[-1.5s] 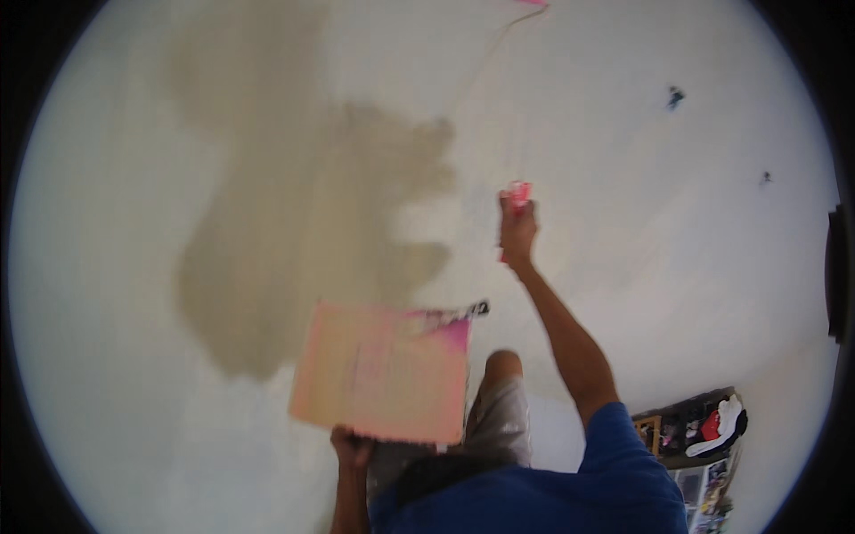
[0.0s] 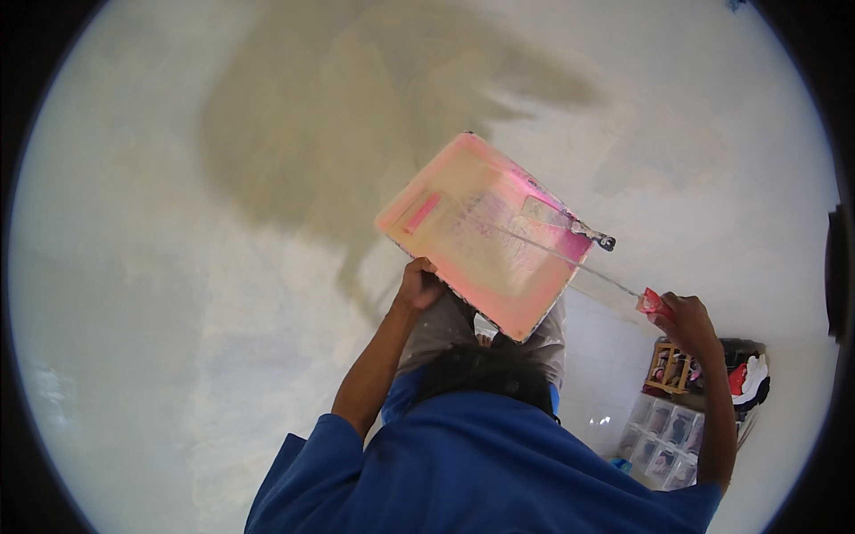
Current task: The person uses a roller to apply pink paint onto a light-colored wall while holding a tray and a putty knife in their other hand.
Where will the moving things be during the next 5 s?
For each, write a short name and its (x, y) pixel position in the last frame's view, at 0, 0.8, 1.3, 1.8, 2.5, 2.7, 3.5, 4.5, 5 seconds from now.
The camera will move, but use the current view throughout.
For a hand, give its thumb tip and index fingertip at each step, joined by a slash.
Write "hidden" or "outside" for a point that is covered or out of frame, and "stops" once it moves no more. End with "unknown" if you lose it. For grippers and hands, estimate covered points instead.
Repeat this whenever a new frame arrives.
long-handled pink paint roller: (561, 258) (610, 300) (657, 316) (618, 314) outside hidden hidden outside outside
pink paint tray with putty knife: (484, 235) (465, 244) stops
left hand: (428, 268)/(444, 249) (413, 293)/(428, 266) (417, 288)/(426, 270) (417, 296)/(421, 291) (416, 300)/(430, 278) stops
right hand: (653, 317)/(667, 311) (704, 375)/(711, 360) (749, 401)/(753, 386) (681, 398)/(690, 394) (650, 51)/(632, 56) outside unknown

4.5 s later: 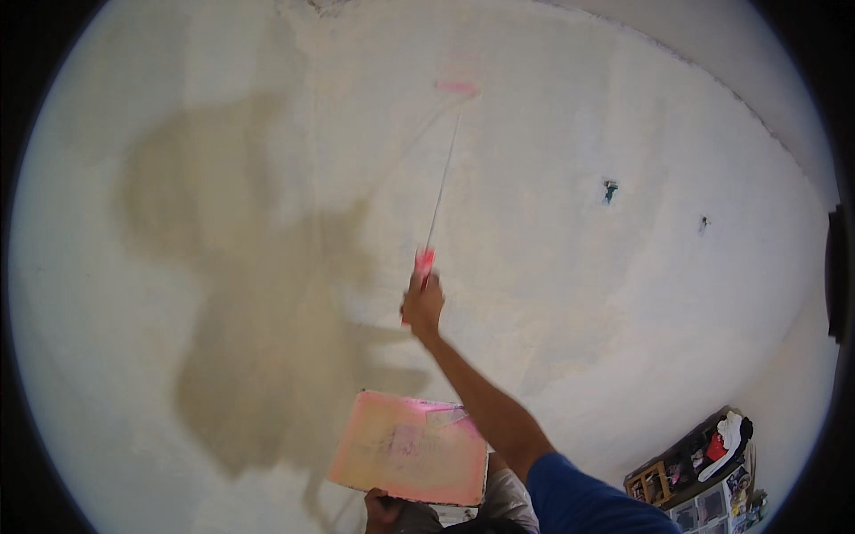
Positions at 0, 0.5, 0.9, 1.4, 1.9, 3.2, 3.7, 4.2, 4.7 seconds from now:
long-handled pink paint roller: (440, 198) (468, 226) (457, 144) (451, 330) (570, 400) (512, 459) (523, 471) (532, 478) (484, 461)
pink paint tray with putty knife: (412, 447) (412, 447) (410, 449) (408, 451) (419, 454) stops
left hand: (382, 493)/(391, 477) (378, 492)/(387, 476) (379, 491)/(387, 476) (375, 494)/(377, 490) (373, 488)/(379, 478) (382, 490)/(391, 474) stops
right hand: (419, 268)/(421, 278) (442, 305)/(441, 311) (437, 204)/(435, 218) (445, 393)/(445, 400) (596, 490)/(602, 478) (606, 480)/(615, 469) (624, 498)/(626, 482) (643, 499)/(644, 486) (579, 485)/(583, 476)

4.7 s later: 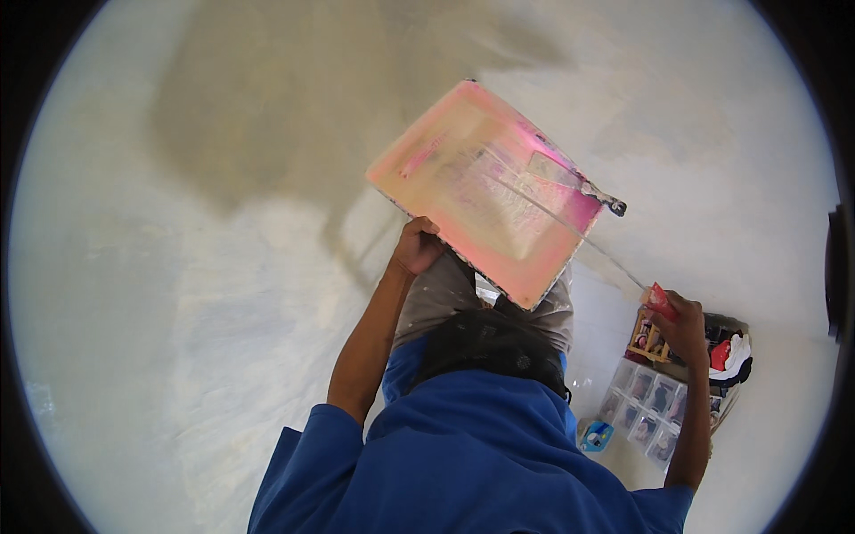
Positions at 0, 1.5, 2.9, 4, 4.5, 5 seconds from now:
long-handled pink paint roller: (561, 222) (591, 256) (406, 36) outside hidden hidden
left hand: (431, 228)/(448, 208) (426, 242)/(435, 232) (444, 212)/(437, 193) (328, 1)/outside outside outside
right hand: (653, 315)/(660, 305) (654, 358)/(663, 353) (450, 205)/(461, 177) (586, 259)/(575, 242) (579, 251)/(571, 243) (578, 252)/(571, 248)

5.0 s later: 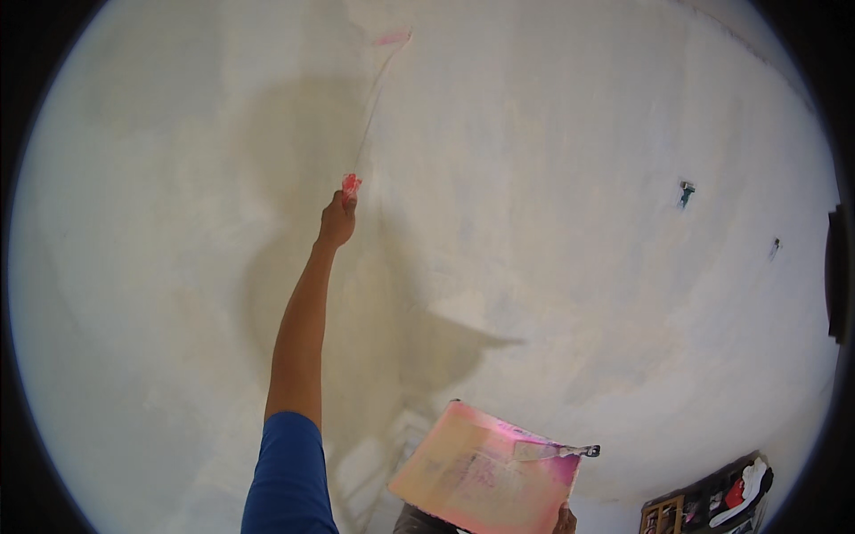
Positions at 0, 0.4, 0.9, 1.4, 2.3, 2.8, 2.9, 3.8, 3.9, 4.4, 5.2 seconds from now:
long-handled pink paint roller: (365, 131) (355, 96) (363, 65) (380, 122) (408, 76) (425, 135) (431, 90) (458, 162) (465, 189) (483, 100) (485, 192)
left hand: (353, 194)/(348, 196) (340, 156)/(336, 157) (344, 120)/(341, 133) (360, 189)/(356, 177) (386, 142)/(382, 145) (402, 216)/(398, 201) (402, 168)/(398, 162) (439, 241)/(435, 226) (440, 272)/(436, 252) (464, 181)/(457, 176) (465, 283)/(456, 266)

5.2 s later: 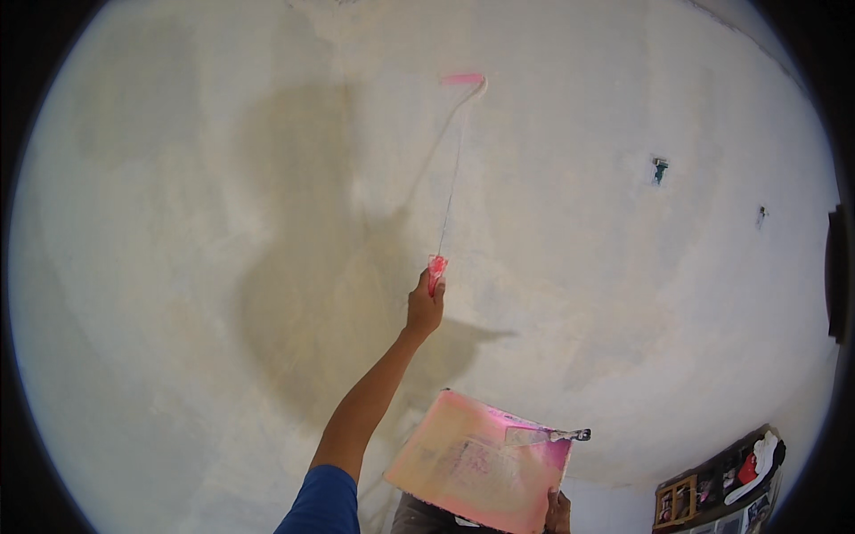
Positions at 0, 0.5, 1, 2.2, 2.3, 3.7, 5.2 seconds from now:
long-handled pink paint roller: (453, 187) (448, 106) (468, 237) (442, 224) (440, 234) (446, 242) (495, 328)
left hand: (440, 276)/(432, 260) (445, 188)/(434, 189) (463, 334)/(450, 330) (403, 308)/(392, 300) (403, 314)/(392, 307) (441, 335)/(430, 332) (458, 478)/(451, 467)
right hand: (554, 488)/(541, 494) (557, 488)/(546, 489) (554, 488)/(542, 489) (555, 488)/(544, 493) (555, 488)/(543, 493) (551, 488)/(540, 495) (494, 478)/(500, 460)

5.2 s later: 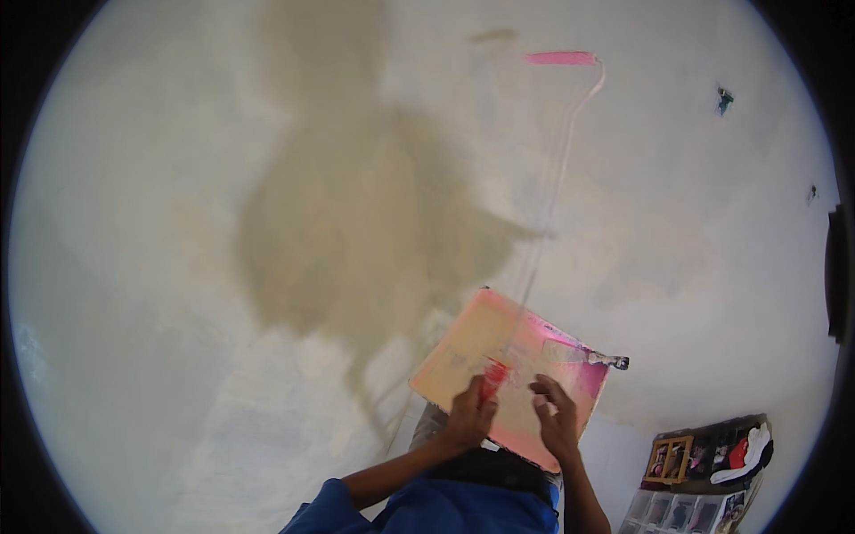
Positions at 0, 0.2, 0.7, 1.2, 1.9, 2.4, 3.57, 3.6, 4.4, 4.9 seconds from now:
long-handled pink paint roller: (545, 227) (571, 225) (594, 288) (592, 381) (579, 384) (573, 380) (570, 376) (568, 374) (619, 413) (577, 411)
left hand: (495, 396)/(486, 382) (520, 414)/(520, 395) (411, 376)/(408, 376) (415, 368)/(430, 366) (328, 524)/(330, 527) outside outside outside (417, 369)/(432, 373) (417, 384)/(430, 384)
right hand: (533, 399)/(539, 379) (503, 398)/(505, 387) (619, 430)/(629, 420) (684, 468)/(685, 457) (675, 441)/(679, 428) (674, 434)/(679, 420) (673, 427)/(673, 414) (672, 425)/(672, 412) (725, 476)/(724, 458) (677, 453)/(682, 433)

